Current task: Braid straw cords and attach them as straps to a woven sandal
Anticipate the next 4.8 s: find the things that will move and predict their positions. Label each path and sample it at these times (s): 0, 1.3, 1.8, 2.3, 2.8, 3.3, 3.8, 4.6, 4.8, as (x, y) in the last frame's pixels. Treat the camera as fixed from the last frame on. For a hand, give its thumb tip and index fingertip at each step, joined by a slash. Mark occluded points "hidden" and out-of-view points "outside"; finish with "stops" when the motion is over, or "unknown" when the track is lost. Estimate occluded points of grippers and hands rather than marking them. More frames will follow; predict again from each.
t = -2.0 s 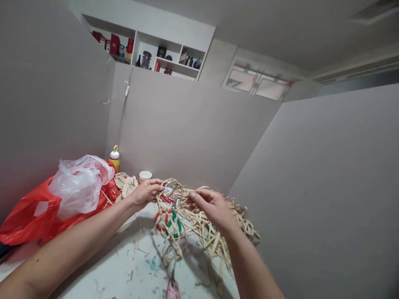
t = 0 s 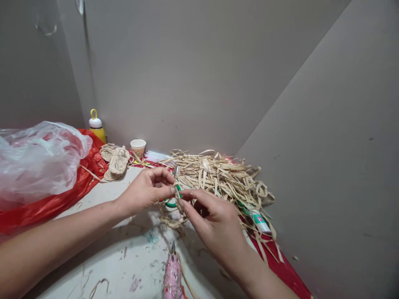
partly braided straw cord: (173, 218) (170, 222) (170, 222) (175, 222) (186, 215) (184, 212) (185, 216) (176, 230) (175, 239)
left hand: (180, 192)/(173, 186) (175, 205)/(174, 197) (170, 206)/(176, 206) (177, 203)/(175, 198) (168, 185)/(163, 181) (167, 185)/(167, 186) (189, 203)/(188, 205) (189, 200)/(182, 220) (192, 211)/(179, 229)
right hand: (183, 201)/(178, 201) (181, 204)/(179, 215) (181, 207)/(179, 217) (183, 203)/(183, 209) (214, 173)/(212, 177) (219, 171)/(220, 176) (202, 181)/(198, 181) (188, 200)/(182, 195) (194, 194)/(191, 205)

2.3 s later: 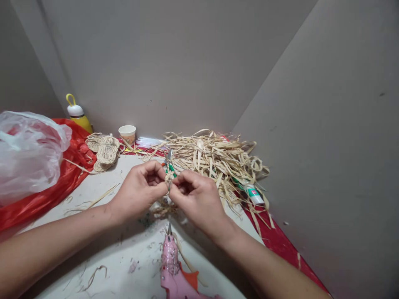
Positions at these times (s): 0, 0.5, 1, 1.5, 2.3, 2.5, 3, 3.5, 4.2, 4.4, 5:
partly braided straw cord: (166, 208) (176, 199) (175, 196) (174, 201) (165, 217) (164, 226) (166, 217) (172, 214) (168, 217) (156, 222) (157, 216)
left hand: (167, 188)/(164, 183) (155, 170)/(149, 167) (156, 171)/(156, 172) (178, 187)/(178, 189) (177, 183)/(171, 205) (181, 195)/(169, 215) (179, 186)/(170, 205) (179, 199)/(179, 202) (172, 178)/(177, 174) (168, 172)/(165, 184) (170, 178)/(175, 182)
right hand: (173, 188)/(174, 194) (203, 152)/(203, 156) (209, 149)/(211, 154) (190, 162)/(186, 162) (177, 184)/(169, 180) (183, 177)/(181, 189) (176, 173)/(170, 176) (185, 163)/(189, 177) (210, 162)/(211, 160) (215, 168)/(207, 150) (186, 181)/(186, 189)

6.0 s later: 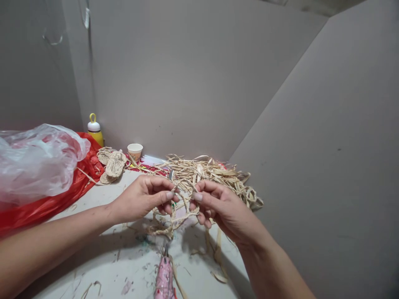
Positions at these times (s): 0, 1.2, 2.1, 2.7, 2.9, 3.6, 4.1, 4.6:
partly braided straw cord: (171, 223) (167, 228) (160, 226) (159, 227) (161, 226) (170, 229) (165, 227) (168, 227)
left hand: (178, 194)/(176, 199) (178, 203)/(172, 201) (173, 190)/(175, 187) (178, 192)/(174, 204) (179, 195)/(174, 202) (181, 204)/(182, 213) (179, 198)/(176, 201) (176, 190)/(174, 197)
right hand: (191, 195)/(196, 197) (194, 201)/(176, 193) (192, 207)/(185, 209) (199, 225)/(197, 235) (201, 234)/(203, 246) (188, 205)/(195, 222) (186, 214)/(187, 215) (188, 205)/(186, 181)

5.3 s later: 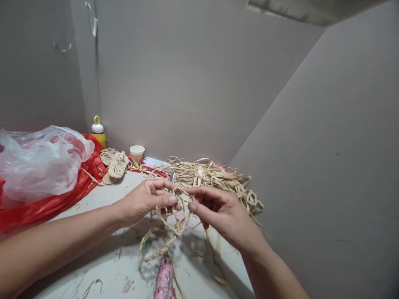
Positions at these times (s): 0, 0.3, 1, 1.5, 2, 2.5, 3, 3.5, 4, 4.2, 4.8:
partly braided straw cord: (173, 233) (175, 233) (158, 227) (165, 221) (161, 231) (176, 219) (168, 216) (166, 223) (165, 220) (169, 222) (169, 226)
left hand: (179, 199)/(176, 195) (182, 201)/(176, 196) (180, 189)/(171, 188) (174, 181)/(167, 182) (175, 182)/(168, 181) (178, 199)/(177, 193) (176, 190)/(171, 194) (169, 194)/(177, 193) (170, 191)/(172, 193) (167, 196)/(174, 200) (171, 197)/(177, 194)
right hand: (189, 204)/(184, 198) (184, 208)/(182, 196) (169, 220)/(174, 219) (183, 201)/(180, 200) (170, 218)/(172, 222) (184, 191)/(184, 201) (179, 194)/(181, 211) (171, 202)/(174, 219) (173, 203)/(174, 219) (198, 199)/(190, 188) (192, 197)/(187, 200)

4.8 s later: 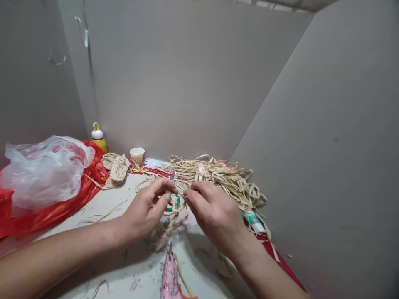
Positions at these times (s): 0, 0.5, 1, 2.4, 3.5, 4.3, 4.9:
partly braided straw cord: (170, 224) (170, 225) (169, 226) (174, 226) (172, 226) (174, 222) (174, 234)
left hand: (170, 196)/(176, 193) (179, 198)/(177, 198) (181, 205)/(179, 201) (181, 201)/(180, 201) (176, 188)/(176, 189) (185, 207)/(175, 211) (189, 199)/(184, 195)
right hand: (190, 195)/(186, 198) (196, 195)/(189, 194) (188, 194)/(184, 196) (185, 207)/(191, 216) (177, 207)/(181, 217) (183, 194)/(185, 203) (191, 203)/(191, 214)

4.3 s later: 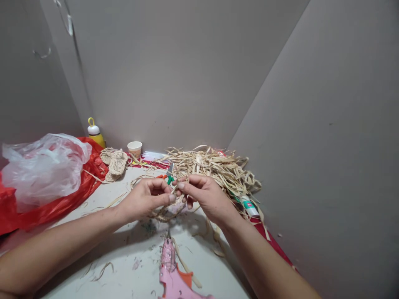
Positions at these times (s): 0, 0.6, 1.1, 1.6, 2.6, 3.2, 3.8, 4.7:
partly braided straw cord: (168, 211) (167, 221) (165, 226) (165, 224) (170, 227) (165, 230) (172, 232) (172, 246)
left hand: (178, 197)/(169, 201) (180, 189)/(177, 185) (177, 187)/(169, 192) (178, 199)/(171, 195) (180, 201)/(166, 196) (179, 200)/(173, 206) (182, 199)/(173, 209) (185, 209)/(177, 215)
right hand: (176, 185)/(179, 193) (183, 193)/(183, 203) (179, 195)/(182, 194) (178, 193)/(181, 187) (179, 195)/(177, 197) (182, 192)/(185, 203) (187, 191)/(186, 205) (187, 193)/(184, 202)

